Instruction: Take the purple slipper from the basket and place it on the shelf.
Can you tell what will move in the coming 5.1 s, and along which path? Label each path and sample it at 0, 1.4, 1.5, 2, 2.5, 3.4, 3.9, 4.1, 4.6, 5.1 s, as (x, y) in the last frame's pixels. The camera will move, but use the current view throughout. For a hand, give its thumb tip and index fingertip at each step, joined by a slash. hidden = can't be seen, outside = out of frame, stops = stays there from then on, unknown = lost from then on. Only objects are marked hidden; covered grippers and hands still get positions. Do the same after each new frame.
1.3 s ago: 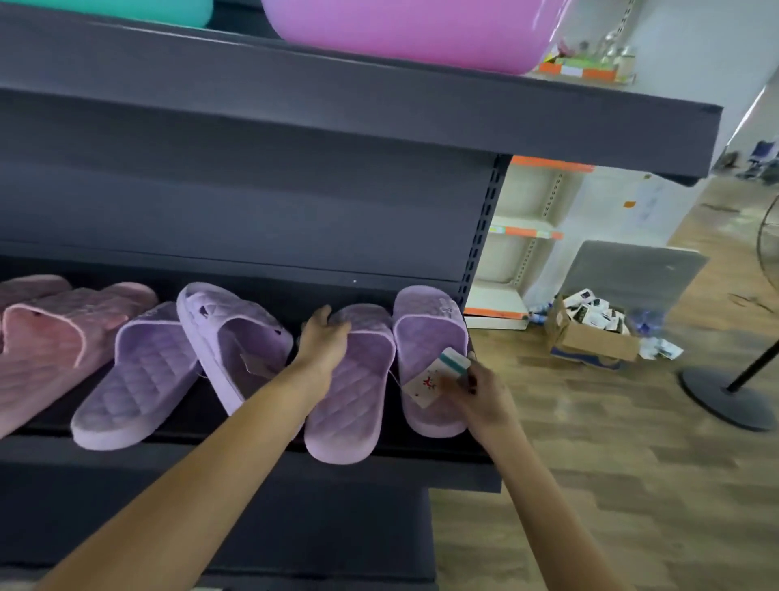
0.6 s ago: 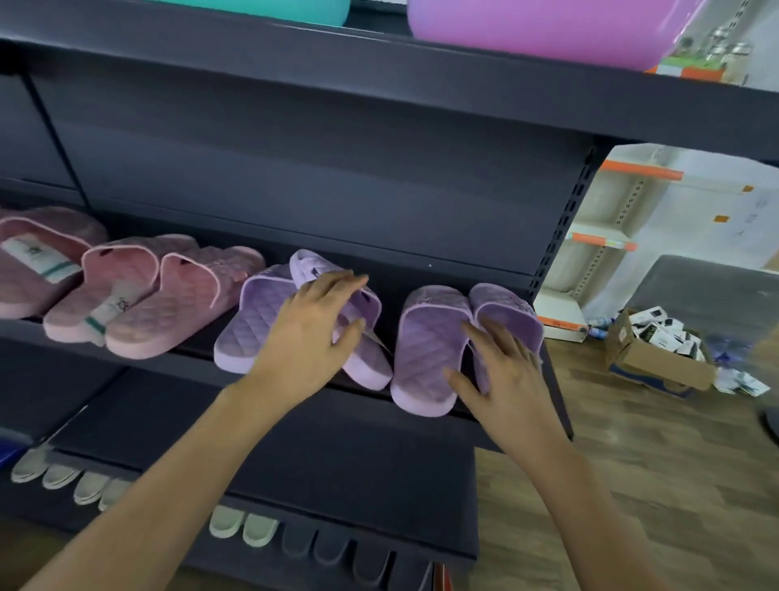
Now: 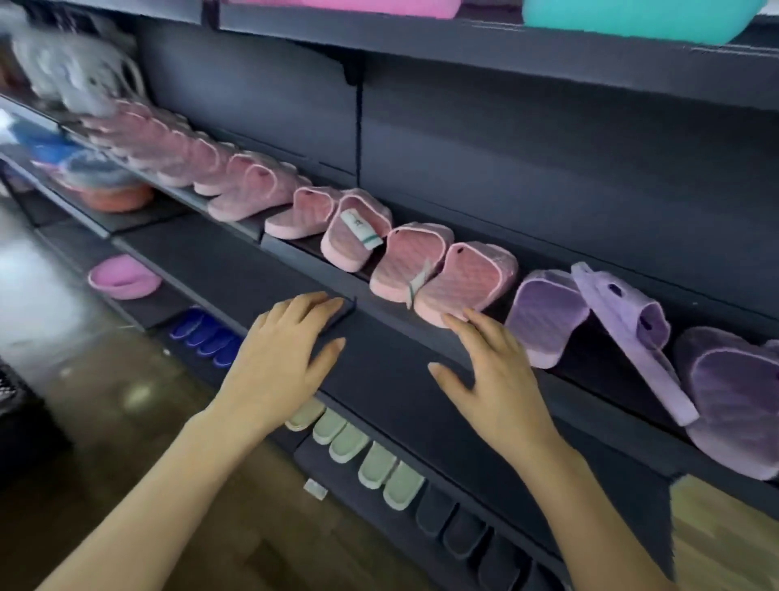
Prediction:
left hand: (343, 338)/(338, 309) outside outside outside outside outside outside outside outside outside
right hand: (429, 360)/(441, 316) outside outside outside outside outside outside outside outside outside

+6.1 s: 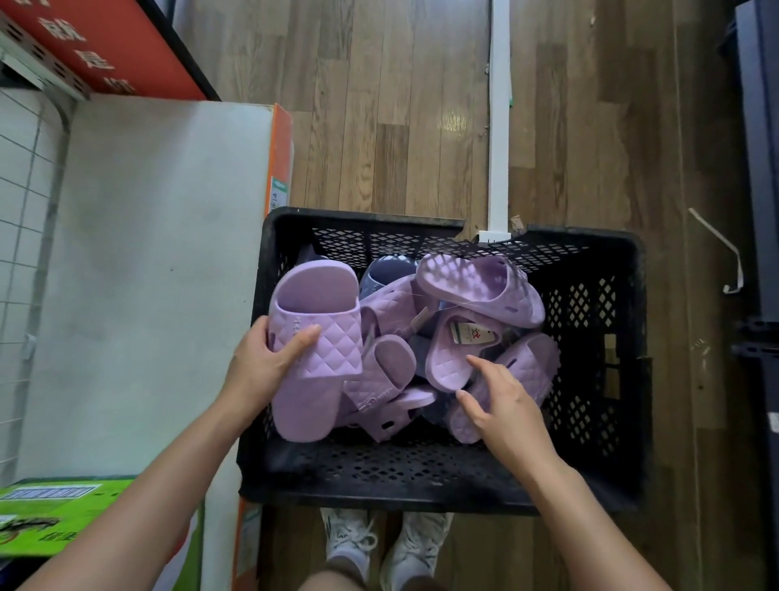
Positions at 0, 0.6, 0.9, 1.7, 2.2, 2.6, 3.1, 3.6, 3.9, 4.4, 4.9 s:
purple quilted slipper: (313, 347) (261, 346) (273, 351) (168, 396) hidden hidden hidden hidden hidden hidden outside
purple quilted slipper: (377, 378) (361, 378) (360, 390) outside hidden hidden hidden hidden hidden hidden hidden
left hand: (318, 331)/(302, 323) (252, 316)/(251, 309) (265, 323)/(262, 317) unknown
right hand: (456, 386)/(464, 350) (393, 376)/(407, 347) (394, 377)/(391, 376) unknown

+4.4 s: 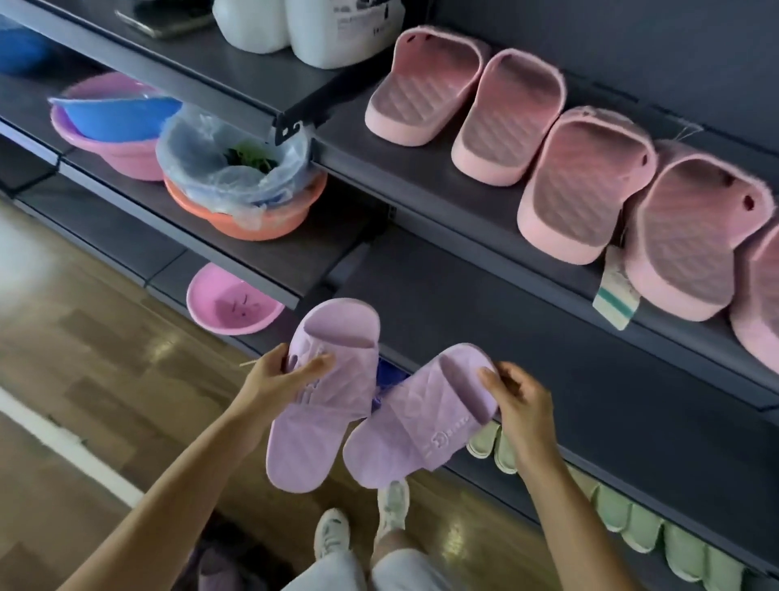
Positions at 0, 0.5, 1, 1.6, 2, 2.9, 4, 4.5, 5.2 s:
purple quilted slipper: (324, 392) (364, 336) (369, 311) stops
purple quilted slipper: (421, 417) (427, 354) (420, 335) (418, 326) stops
left hand: (341, 356)/(327, 351) (372, 294)/(358, 310) (372, 278)/(363, 273) (327, 326)/(321, 304) (291, 396)/(281, 353) outside outside outside outside
right hand: (480, 369)/(480, 369) (469, 317)/(468, 319) (451, 300)/(462, 289) (430, 348)/(435, 324) (426, 402)/(427, 362) outside outside outside outside

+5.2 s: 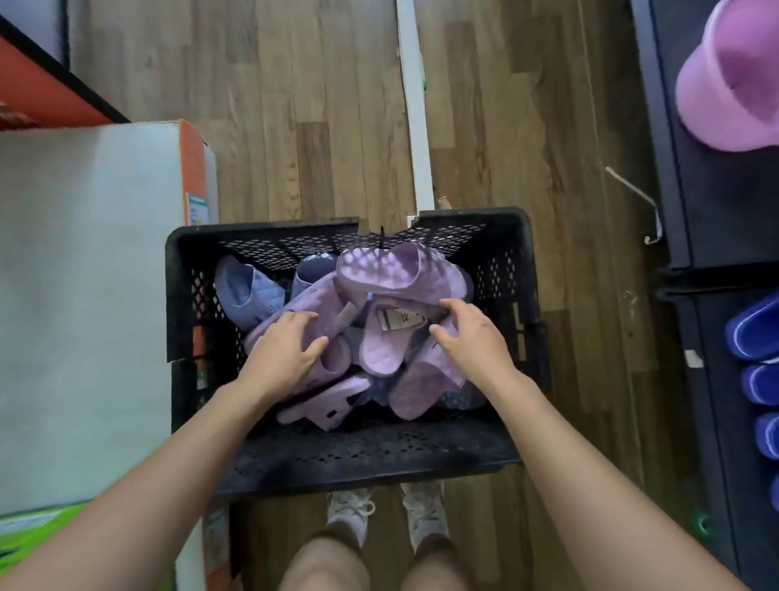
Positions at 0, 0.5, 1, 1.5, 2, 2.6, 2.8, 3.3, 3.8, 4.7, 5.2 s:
purple quilted slipper: (310, 312) (314, 318) (314, 319) (316, 322) (296, 345) (131, 381) hidden hidden hidden hidden hidden
purple quilted slipper: (399, 275) (390, 273) (411, 290) (430, 304) (443, 317) (629, 360) hidden hidden hidden hidden hidden
left hand: (324, 337)/(314, 312) (305, 320)/(292, 295) (298, 331)/(283, 310) (319, 332)/(306, 307) (301, 344)/(282, 321) outside/(16, 298) unknown
right hand: (431, 321)/(439, 297) (416, 266)/(441, 265) (432, 296)/(436, 295) (446, 317)/(449, 305) (456, 335)/(462, 311) (709, 478)/outside unknown

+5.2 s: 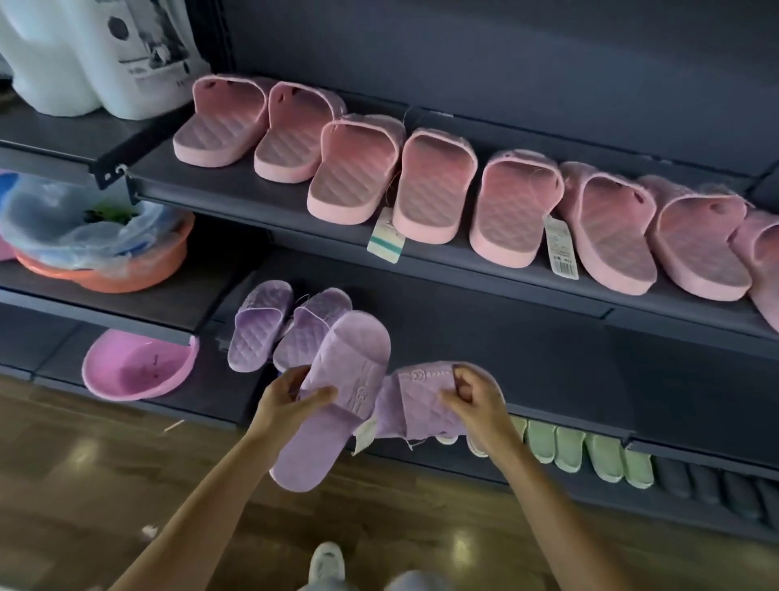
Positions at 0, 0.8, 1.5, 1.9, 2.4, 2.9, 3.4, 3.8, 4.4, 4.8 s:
purple quilted slipper: (332, 398) (366, 342) (364, 331) stops
purple quilted slipper: (432, 400) (424, 352) (412, 344) stops
left hand: (341, 389)/(329, 377) (368, 318)/(355, 322) (358, 333)/(352, 317) (336, 346)/(331, 317) (351, 407)/(341, 359) outside/(369, 575) outside unknown
right hand: (443, 392)/(445, 394) (435, 318)/(430, 311) (415, 337)/(415, 318) (418, 372)/(423, 340) (471, 416)/(473, 367) (547, 549)/(531, 478) outside outside outside outside

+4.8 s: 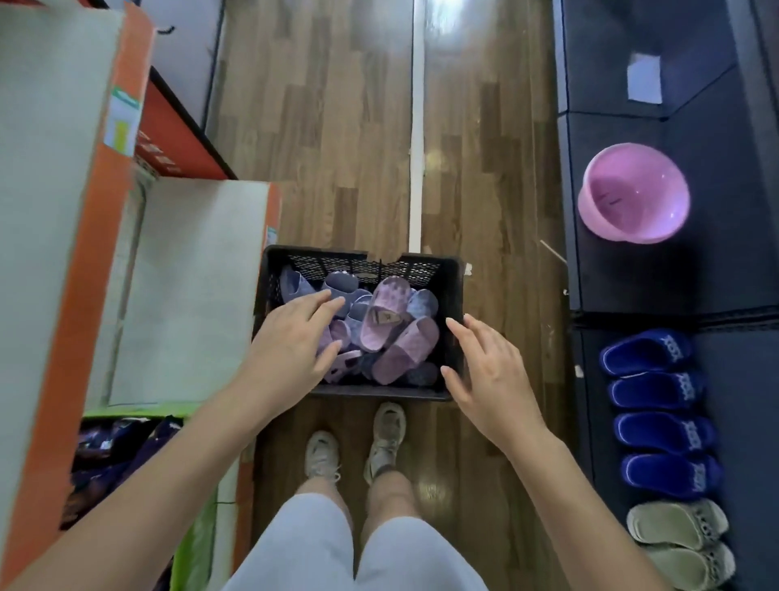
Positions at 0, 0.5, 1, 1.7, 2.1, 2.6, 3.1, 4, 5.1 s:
purple quilted slipper with tag: (385, 312) (385, 312) (384, 313) (373, 312) (348, 315) (327, 287) (337, 255) hidden outside
purple quilted slipper: (405, 350) (405, 350) (405, 350) (405, 348) (404, 335) (414, 312) (527, 323) hidden outside
left hand: (337, 348)/(337, 310) (376, 327)/(378, 307) (393, 300)/(383, 287) (382, 302)/(370, 291) (359, 301)/(347, 283) (335, 266)/(317, 233) (353, 229)/(351, 125) unknown
right hand: (444, 370)/(450, 323) (423, 350)/(432, 326) (417, 343)/(433, 338) (403, 345)/(418, 347) (401, 328)/(423, 326) (407, 302)/(447, 285) (518, 316)/(595, 263) unknown

